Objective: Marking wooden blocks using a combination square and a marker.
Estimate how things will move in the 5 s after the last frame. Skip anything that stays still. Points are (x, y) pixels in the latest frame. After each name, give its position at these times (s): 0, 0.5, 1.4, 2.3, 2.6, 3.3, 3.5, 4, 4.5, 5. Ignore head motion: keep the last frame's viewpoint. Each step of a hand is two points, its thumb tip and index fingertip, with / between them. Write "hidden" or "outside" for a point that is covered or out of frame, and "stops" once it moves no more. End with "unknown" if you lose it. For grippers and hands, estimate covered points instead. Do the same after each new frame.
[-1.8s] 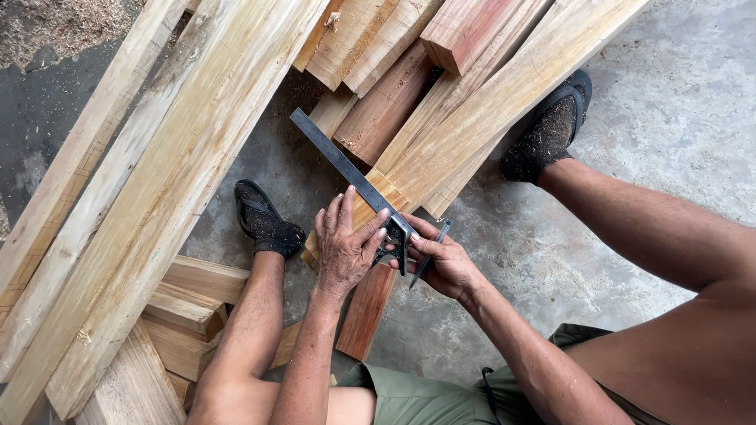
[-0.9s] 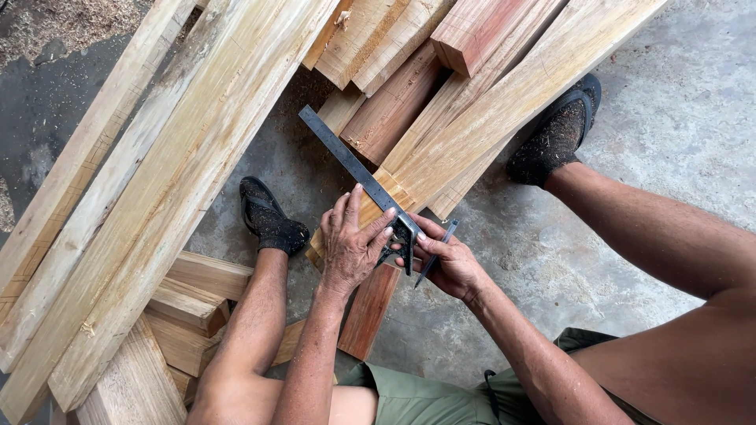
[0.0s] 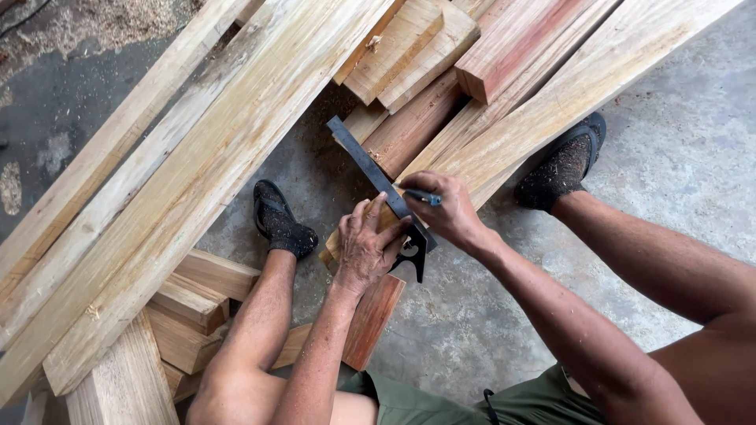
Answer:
blue-gray marker: (422, 197) (417, 191) (445, 248) (449, 245) (449, 242) (462, 191) (423, 185) (433, 194) (460, 244) (462, 249)
left hand: (404, 239)/(412, 220) (407, 239)/(411, 221) (405, 234)/(410, 217) (411, 229)/(417, 212) (410, 229)/(416, 211) (416, 232)/(421, 215) (415, 232)/(426, 213) (416, 233)/(425, 213) (415, 234)/(418, 216) (423, 274)/(396, 230)
right hand: (405, 199)/(403, 187) (405, 196)/(402, 184) (436, 227)/(422, 223) (437, 229)/(424, 218) (436, 229)/(423, 218) (451, 179)/(441, 181) (410, 192)/(405, 180) (422, 199)/(415, 190) (444, 227)/(441, 234) (435, 256)/(433, 241)

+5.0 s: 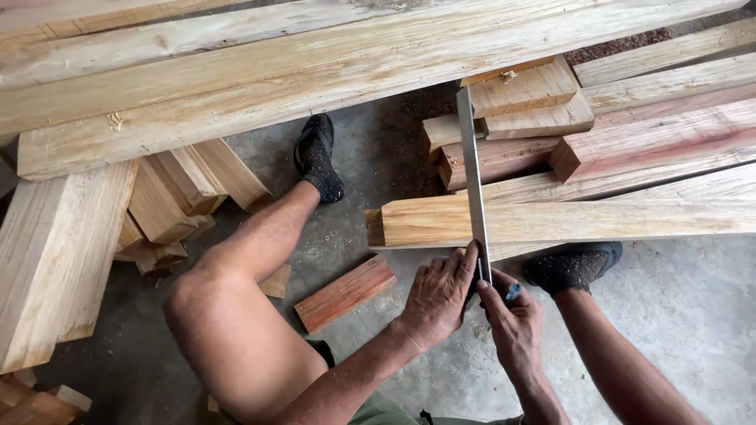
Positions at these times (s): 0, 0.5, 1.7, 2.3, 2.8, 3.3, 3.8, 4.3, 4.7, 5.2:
metal combination square: (476, 201) (356, 205) (431, 215) (435, 199) (424, 206) stops
blue-gray marker: (512, 293) (518, 223) hidden (489, 281) (497, 278) stops
short yellowish wooden block: (431, 221) (439, 226) (444, 220) (448, 225) (443, 233) (444, 230) stops
left hand: (460, 292)/(471, 243) (394, 256)/(378, 224) (481, 298)/(484, 236) (471, 263)/(491, 225) (473, 271)/(483, 220) (470, 272)/(484, 221) (474, 278)/(483, 222) stops
right hand: (485, 285)/(484, 271) (459, 258)/(456, 201) (483, 280)/(478, 250) (474, 280)/(478, 249) (477, 284)/(477, 252) (474, 282)/(474, 250) stops

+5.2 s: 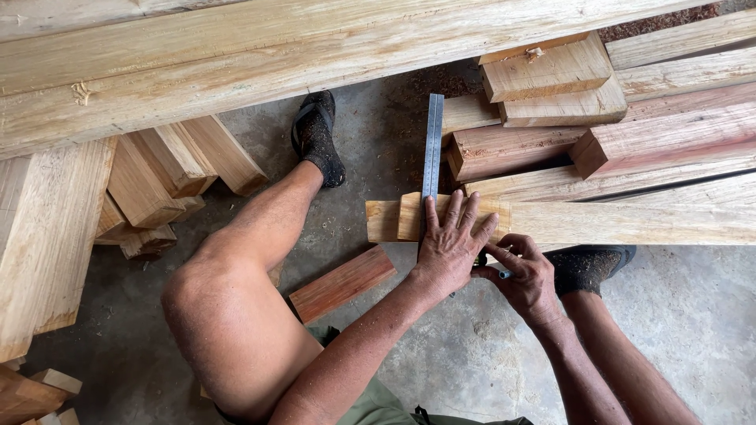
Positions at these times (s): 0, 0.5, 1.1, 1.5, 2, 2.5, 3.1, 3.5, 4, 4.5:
blue-gray marker: (503, 274) (505, 275) (507, 272) (504, 268) (509, 273) (509, 272) (542, 220) (422, 190) (411, 198) (447, 174)
left hand: (481, 276)/(495, 214) (482, 276)/(495, 214) (482, 275)/(496, 215) (473, 264)/(496, 215) (475, 264)/(498, 214) (472, 267)/(498, 214) (470, 260)/(502, 213) (468, 264)/(480, 225) (469, 265)/(486, 220) (469, 260)/(492, 214)
right hand: (476, 275)/(482, 243) (475, 276)/(484, 243) (479, 275)/(487, 243) (483, 275)/(487, 242) (483, 276)/(489, 242) (484, 274)/(489, 242) (541, 196)/(526, 195) (414, 206)/(420, 194) (402, 214)/(424, 204) (439, 177)/(447, 170)

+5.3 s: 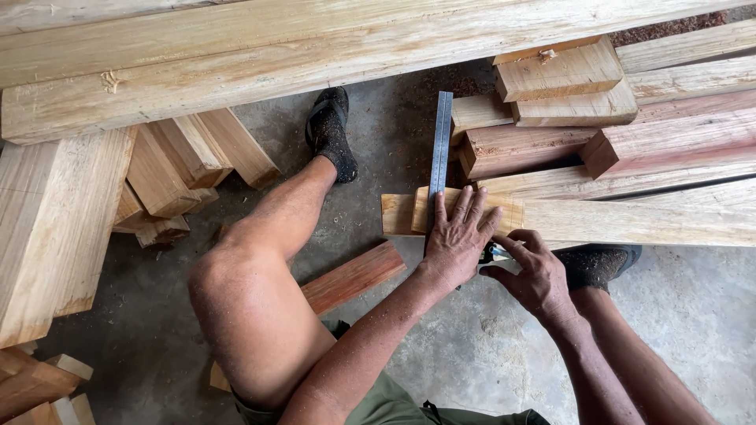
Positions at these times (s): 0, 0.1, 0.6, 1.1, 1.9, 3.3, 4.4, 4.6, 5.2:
metal combination square: (437, 185) (438, 184) (437, 181) (436, 181) (436, 183) (435, 190) (610, 284) (645, 284) (587, 254)
blue-gray marker: (501, 251) (497, 255) (493, 255) (492, 256) (494, 258) (431, 163) (581, 365) (601, 372) (587, 361)
short yellowish wooden block: (468, 214) (469, 213) (468, 212) (467, 213) (466, 214) (472, 220) (482, 221) (474, 216) (467, 213)
left hand: (473, 257)/(498, 206) (473, 258)/(498, 206) (474, 265)/(497, 208) (474, 259)/(496, 208) (473, 259)/(496, 210) (466, 262)/(496, 219) (522, 277)/(539, 236) (495, 254)/(534, 189) (434, 242)/(434, 182)
right hand: (489, 269)/(493, 236) (485, 265)/(490, 236) (481, 266)/(486, 234) (480, 268)/(486, 236) (480, 269)/(485, 238) (436, 160)/(431, 154) (589, 341)/(580, 326) (609, 349)/(601, 321) (580, 334)/(570, 309)

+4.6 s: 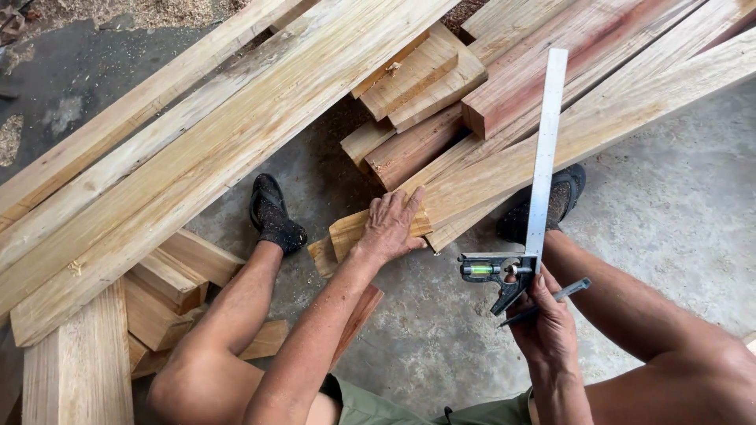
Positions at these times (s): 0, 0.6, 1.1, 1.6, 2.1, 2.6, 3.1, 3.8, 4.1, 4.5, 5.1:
metal combination square: (540, 207) (479, 209) (389, 213) stops
blue-gray marker: (547, 302) (530, 299) (439, 274) (436, 272) (435, 273) (435, 273) (436, 274) (445, 250) (432, 250) (437, 259) (412, 214)
short yellowish wooden block: (380, 228) (376, 228) (383, 231) (381, 229) (379, 228) (378, 229) (377, 230) (376, 235) (376, 234) (377, 234) (368, 238)
left hand: (421, 246)/(413, 181) (357, 266)/(330, 222) (400, 261)/(389, 218) (394, 251)/(401, 234) (392, 251)/(398, 235) (392, 252)/(398, 236) (391, 254)/(397, 238) stops
right hand: (540, 279)/(529, 256) (508, 279)/(497, 260) (419, 259)/(410, 250) (419, 256)/(409, 243) (418, 257)/(408, 244) (419, 258)/(408, 244) (418, 259)/(408, 245) (429, 240)/(431, 238) (418, 249)/(418, 238) (424, 258)/(421, 250) (400, 213)/(398, 204)

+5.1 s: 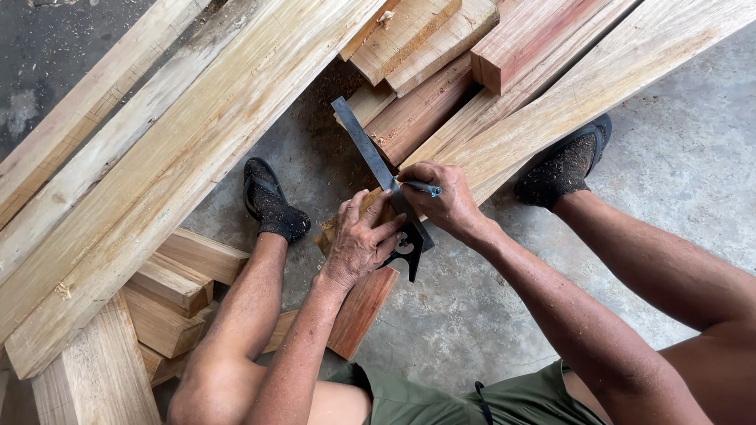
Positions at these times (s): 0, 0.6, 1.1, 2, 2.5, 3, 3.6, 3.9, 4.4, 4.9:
metal combination square: (389, 184) (388, 185) (390, 187) (517, 116) (457, 144) (475, 123) (475, 130) (468, 135) (422, 165) (347, 226)
blue-gray marker: (419, 187) (429, 199) (445, 186) (566, 198) (528, 212) (548, 212) (542, 213) (536, 216) (496, 240) (440, 304)
short yellowish wooden block: (371, 216) (371, 215) (374, 213) (390, 212) (382, 217) (378, 217) (390, 218) (395, 217) (372, 217) (372, 217)
left hand: (399, 237)/(404, 220) (399, 237)/(404, 220) (399, 237)/(403, 219) (353, 220)/(399, 197) (385, 248)/(362, 194) (383, 247)/(356, 191) (384, 233)/(362, 199) (392, 246)/(396, 191) (403, 230)/(380, 193) (352, 229)/(372, 222)
right hand: (405, 187)/(403, 176) (411, 200)/(409, 189) (420, 189)/(422, 190) (538, 182)/(526, 172) (502, 201)/(488, 191) (518, 198)/(504, 185) (515, 198)/(502, 185) (511, 202)/(497, 189) (463, 234)/(463, 210) (430, 298)/(420, 258)

